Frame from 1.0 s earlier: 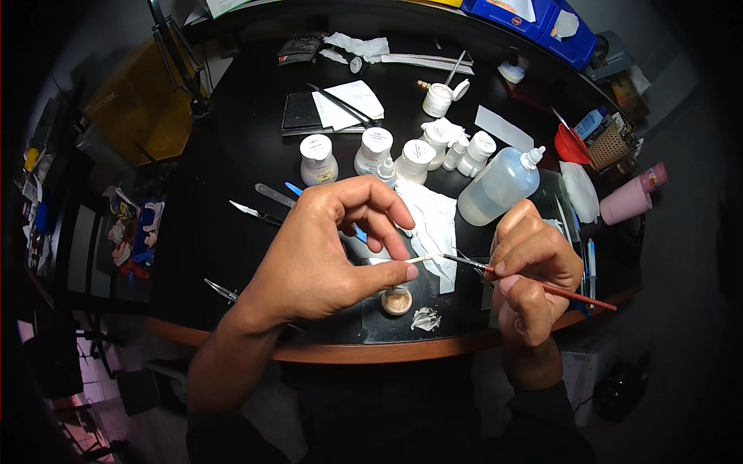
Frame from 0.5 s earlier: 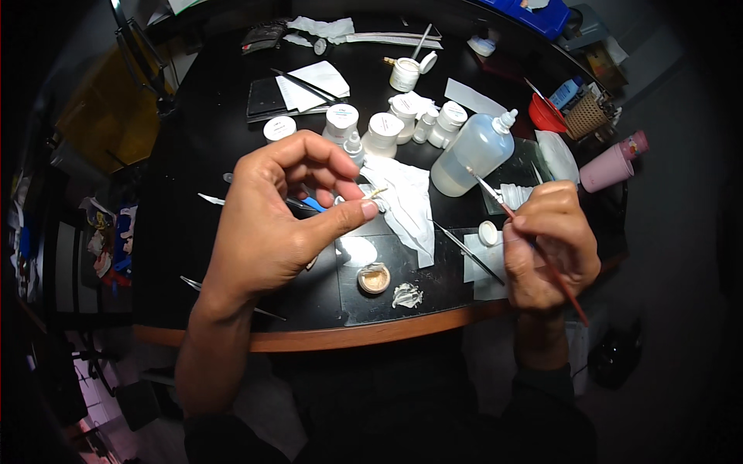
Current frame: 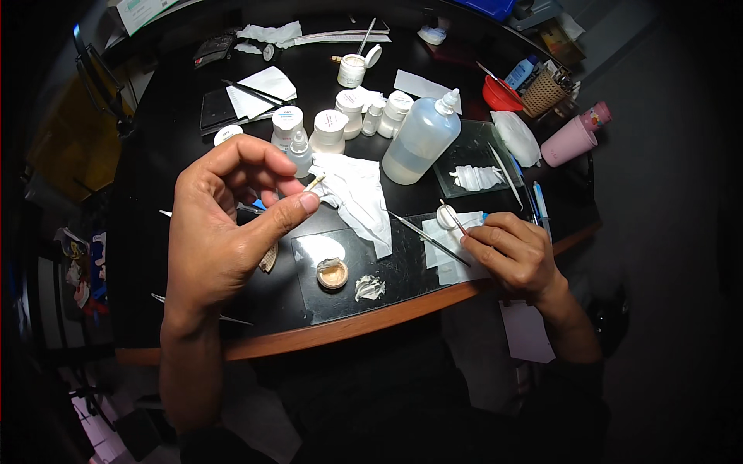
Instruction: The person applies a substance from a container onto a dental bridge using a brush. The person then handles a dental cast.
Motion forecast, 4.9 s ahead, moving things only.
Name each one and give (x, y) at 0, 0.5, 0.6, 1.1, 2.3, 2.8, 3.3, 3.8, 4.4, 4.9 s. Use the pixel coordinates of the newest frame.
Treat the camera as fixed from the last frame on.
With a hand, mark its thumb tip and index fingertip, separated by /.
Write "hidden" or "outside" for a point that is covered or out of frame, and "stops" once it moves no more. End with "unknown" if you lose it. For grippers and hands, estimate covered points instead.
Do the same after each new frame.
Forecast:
red-handled fine brush: (469, 237) (498, 159) (500, 159) (506, 152) (499, 81) stops
small pale holding stick: (311, 186) (291, 175) (296, 173) (308, 173) (303, 186) (320, 179) (359, 161) (346, 183) (194, 381) (194, 381)
small dental bridge piece: (322, 176) (310, 163) (312, 161) (315, 163) (314, 167) (316, 167) (341, 163) (333, 199) (366, 228) (348, 285)
beige honeycomb firing tray: (268, 258) (268, 258) (268, 258) (268, 258) (268, 258) (268, 258) (268, 258) (268, 258) (265, 248) (296, 317)
left hand: (317, 202)/(292, 175) (302, 188)/(282, 168) (303, 187)/(282, 166) (309, 187)/(288, 168) (308, 191)/(287, 174) (308, 181)/(289, 167) (323, 193)/(289, 172) (321, 217)/(255, 204) (279, 265)/(255, 217) (293, 326)/(258, 251)
right hand: (478, 247)/(473, 235) (496, 142)/(486, 136) (497, 139)/(489, 137) (509, 146)/(498, 139) (510, 106)/(508, 102) (511, 88)/(509, 85) (388, 207)/(377, 190) (336, 218)/(331, 207) (366, 241)/(369, 235) (352, 299)/(346, 291)

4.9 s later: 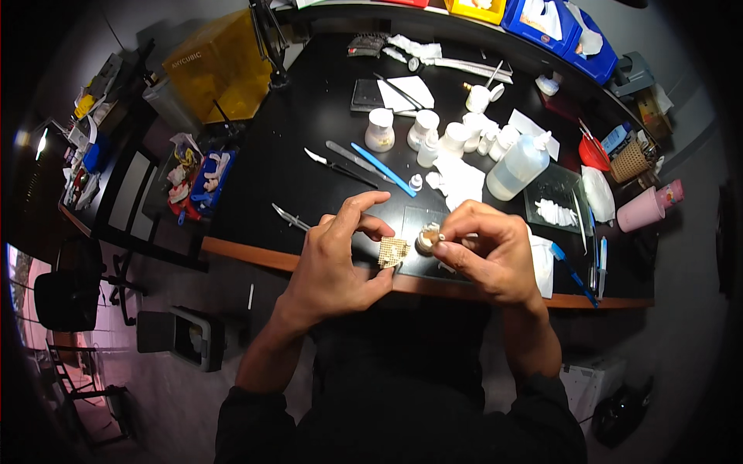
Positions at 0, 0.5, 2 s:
small dental bridge piece: (441, 238) (423, 282) (442, 330)
beige honeycomb firing tray: (392, 252) (414, 313) (421, 330)
left hand: (384, 263)/(386, 194) (399, 329)/(409, 223) (406, 345)/(423, 242)
right hand: (440, 249)/(438, 242) (424, 295)/(418, 283) (472, 286)/(468, 273)

